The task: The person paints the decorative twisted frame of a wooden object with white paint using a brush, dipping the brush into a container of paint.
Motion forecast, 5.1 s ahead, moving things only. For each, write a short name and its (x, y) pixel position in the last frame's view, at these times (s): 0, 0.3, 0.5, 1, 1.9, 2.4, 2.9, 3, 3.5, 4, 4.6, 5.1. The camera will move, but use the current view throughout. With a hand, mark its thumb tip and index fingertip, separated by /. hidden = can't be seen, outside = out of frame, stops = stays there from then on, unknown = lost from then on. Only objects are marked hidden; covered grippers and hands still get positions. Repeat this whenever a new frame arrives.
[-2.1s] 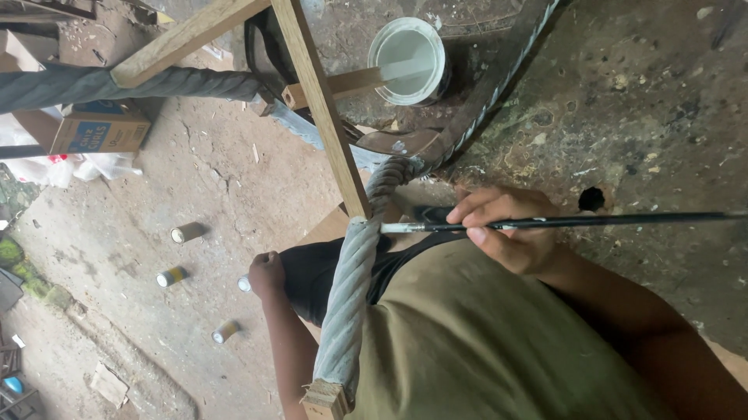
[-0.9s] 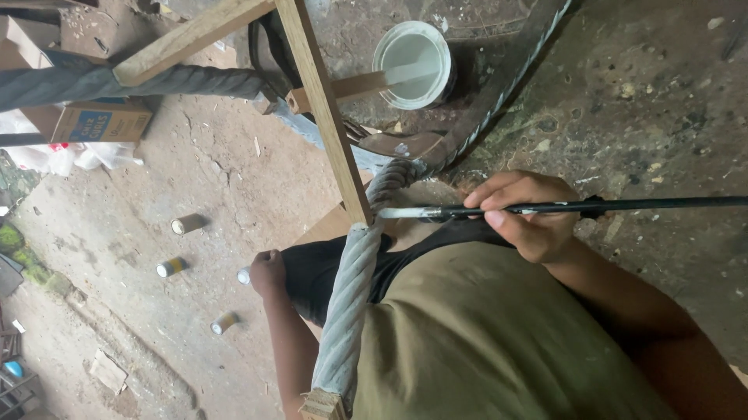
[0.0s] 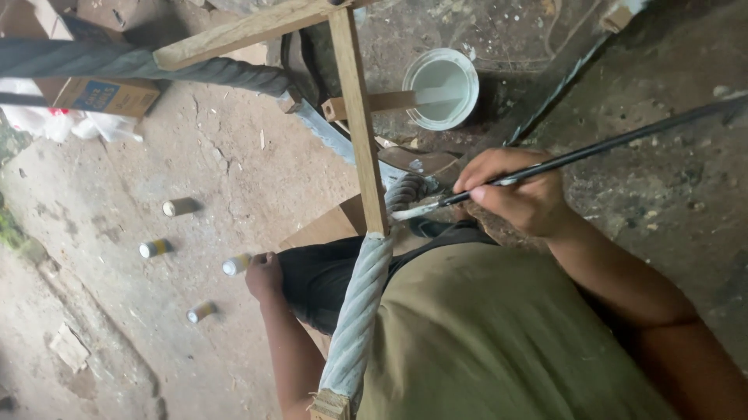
long black-handled paintbrush: (567, 160) (553, 141) (542, 144) (531, 132) (518, 131) (543, 133) (544, 130) (537, 136) (542, 143) (547, 173) (502, 98) (489, 84)
left hand: (272, 255)/(271, 256) (275, 257)/(274, 258) (281, 258)/(279, 260) (284, 270)/(283, 273) (284, 268)/(281, 272) (285, 266)/(282, 269) (283, 277)/(282, 280) (283, 277)/(280, 281) (277, 278)/(275, 283) (281, 284)/(279, 288) stops
right hand: (468, 189)/(465, 188) (468, 175)/(467, 175) (451, 184)/(450, 186) (467, 159)/(469, 161) (431, 170)/(431, 173) (464, 169)/(463, 169) (476, 154)/(475, 160) (464, 165)/(465, 165) (459, 172)/(460, 172) (472, 190)/(469, 186) (431, 136)/(432, 141) (420, 146)/(424, 150)

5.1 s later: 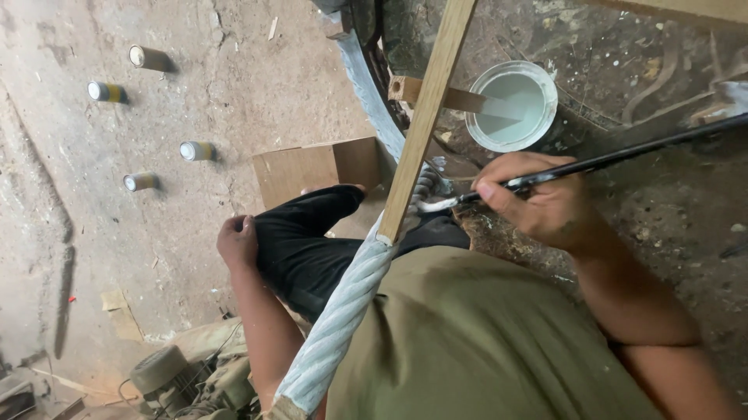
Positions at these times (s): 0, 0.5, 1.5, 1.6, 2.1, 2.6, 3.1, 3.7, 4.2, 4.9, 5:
long black-handled paintbrush: (584, 165) (691, 180) (642, 160) (638, 156) (576, 200) (575, 222) (586, 217) (579, 253) (574, 273) (578, 228) (572, 224)
left hand: (249, 217)/(246, 217) (246, 216)/(248, 217) (239, 246)/(242, 254) (241, 247)/(244, 253) (244, 253)/(244, 259) (251, 238)/(244, 243) (251, 230)/(244, 234) (256, 224)/(248, 229) (258, 229)/(250, 235) (256, 235)/(248, 243) (254, 235)/(247, 241)
right hand: (476, 184)/(477, 190) (624, 149)/(608, 165) (567, 125)/(578, 123) (588, 129)/(596, 125) (518, 199)/(516, 196) (493, 211)/(494, 208) (512, 206)/(511, 205) (496, 231)/(495, 229) (505, 255)/(502, 248) (512, 217)/(508, 214) (491, 215)/(490, 212)

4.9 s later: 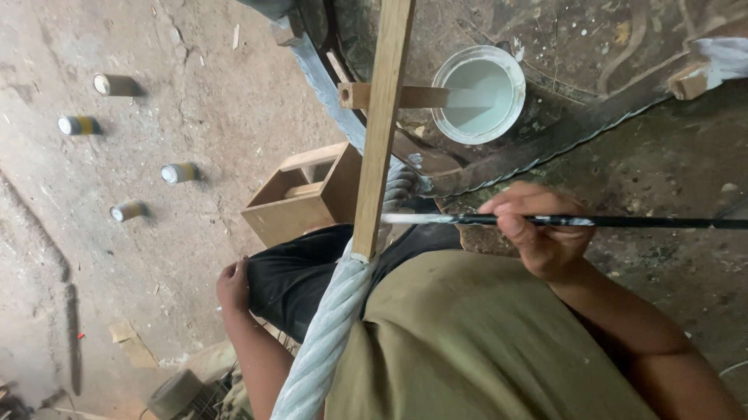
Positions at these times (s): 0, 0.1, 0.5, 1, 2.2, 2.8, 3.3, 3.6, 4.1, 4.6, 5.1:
long black-handled paintbrush: (567, 220) (560, 217) (555, 198) (549, 187) (543, 169) (548, 156) (564, 174) (561, 165) (572, 173) (568, 164) (572, 172)
left hand: (245, 256)/(239, 263) (243, 255)/(238, 261) (242, 267)/(238, 272) (240, 263)/(233, 267) (239, 255)/(233, 258) (238, 253)/(232, 256) (239, 248)/(232, 251) (240, 245)/(234, 249) (241, 248)/(235, 251) (240, 247)/(234, 251) (236, 249)/(229, 252)
right hand: (497, 216)/(493, 212) (474, 217)/(473, 213) (478, 209)/(474, 205) (469, 197)/(465, 194) (453, 182)/(451, 181) (463, 170)/(460, 169) (483, 180)/(484, 177) (450, 177)/(451, 173) (485, 173)/(489, 169) (476, 168)/(480, 166) (493, 168)/(493, 168)

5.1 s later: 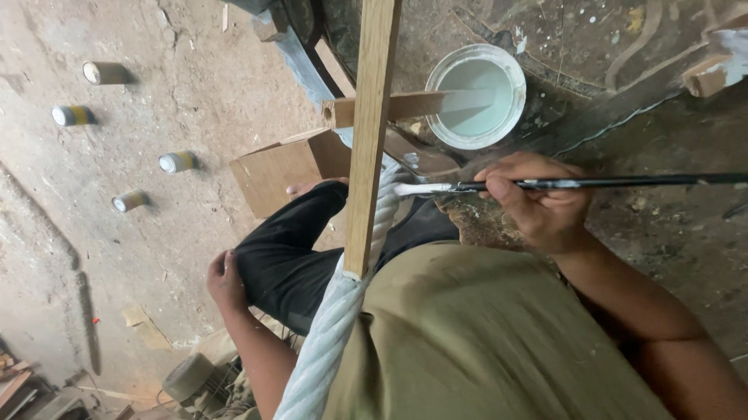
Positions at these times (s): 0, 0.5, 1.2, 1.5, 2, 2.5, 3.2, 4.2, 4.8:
long black-handled paintbrush: (573, 183) (558, 207) (581, 311) (570, 329) outside outside outside (582, 211) outside
left hand: (233, 250)/(226, 252) (242, 257)/(248, 263) (305, 227)/(298, 229) (319, 231)/(313, 232) (325, 256)/(319, 253) (368, 307)/(367, 315) (365, 288)/(364, 286) (338, 246)/(338, 245) (297, 238)/(284, 247)
right hand: (488, 178)/(489, 177) (480, 201)/(482, 199) (493, 281)/(493, 272) (474, 293)/(476, 288) outside outside outside (499, 183)/(508, 168) outside

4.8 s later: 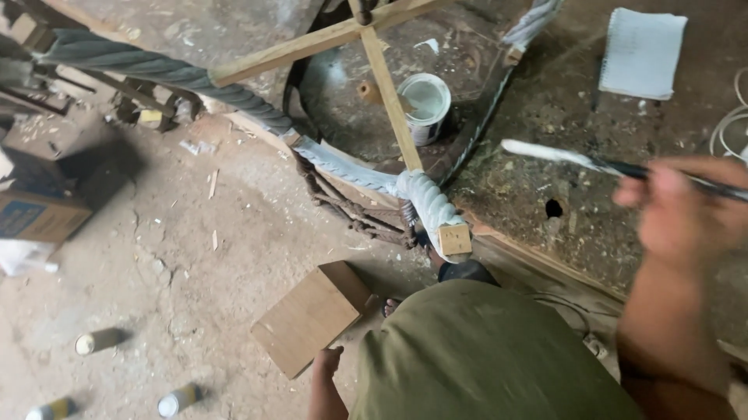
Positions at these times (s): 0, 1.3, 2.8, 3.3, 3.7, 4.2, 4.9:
long black-handled paintbrush: (643, 173) (623, 313) (654, 295) (663, 255) (677, 235) (653, 238) (648, 300)
left hand: (346, 344)/(337, 359) (342, 312)/(336, 315) (341, 312)/(333, 325) (340, 311)/(336, 324) (344, 314)/(337, 325) stops
right hand: (663, 173)/(650, 176) (646, 326)/(631, 313) (678, 308)/(649, 312) (673, 254)/(645, 267) (670, 239)/(651, 233) (668, 235)/(661, 265) (652, 303)/(654, 331)

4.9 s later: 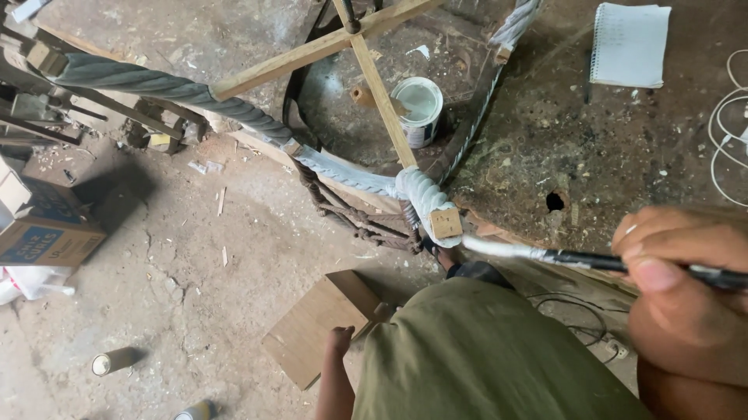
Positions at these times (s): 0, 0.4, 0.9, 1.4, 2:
long black-handled paintbrush: (643, 268) (630, 298) (611, 296) (578, 318) (171, 362)
left hand: (356, 323)/(351, 329) (352, 320)/(347, 327) (350, 326)/(346, 341) (327, 283)/(331, 294) (289, 283)/(278, 270)
right hand: (645, 270)/(652, 300) (639, 302)/(629, 292) (615, 298)/(613, 319) (548, 313)/(542, 311) (384, 271)/(365, 198)

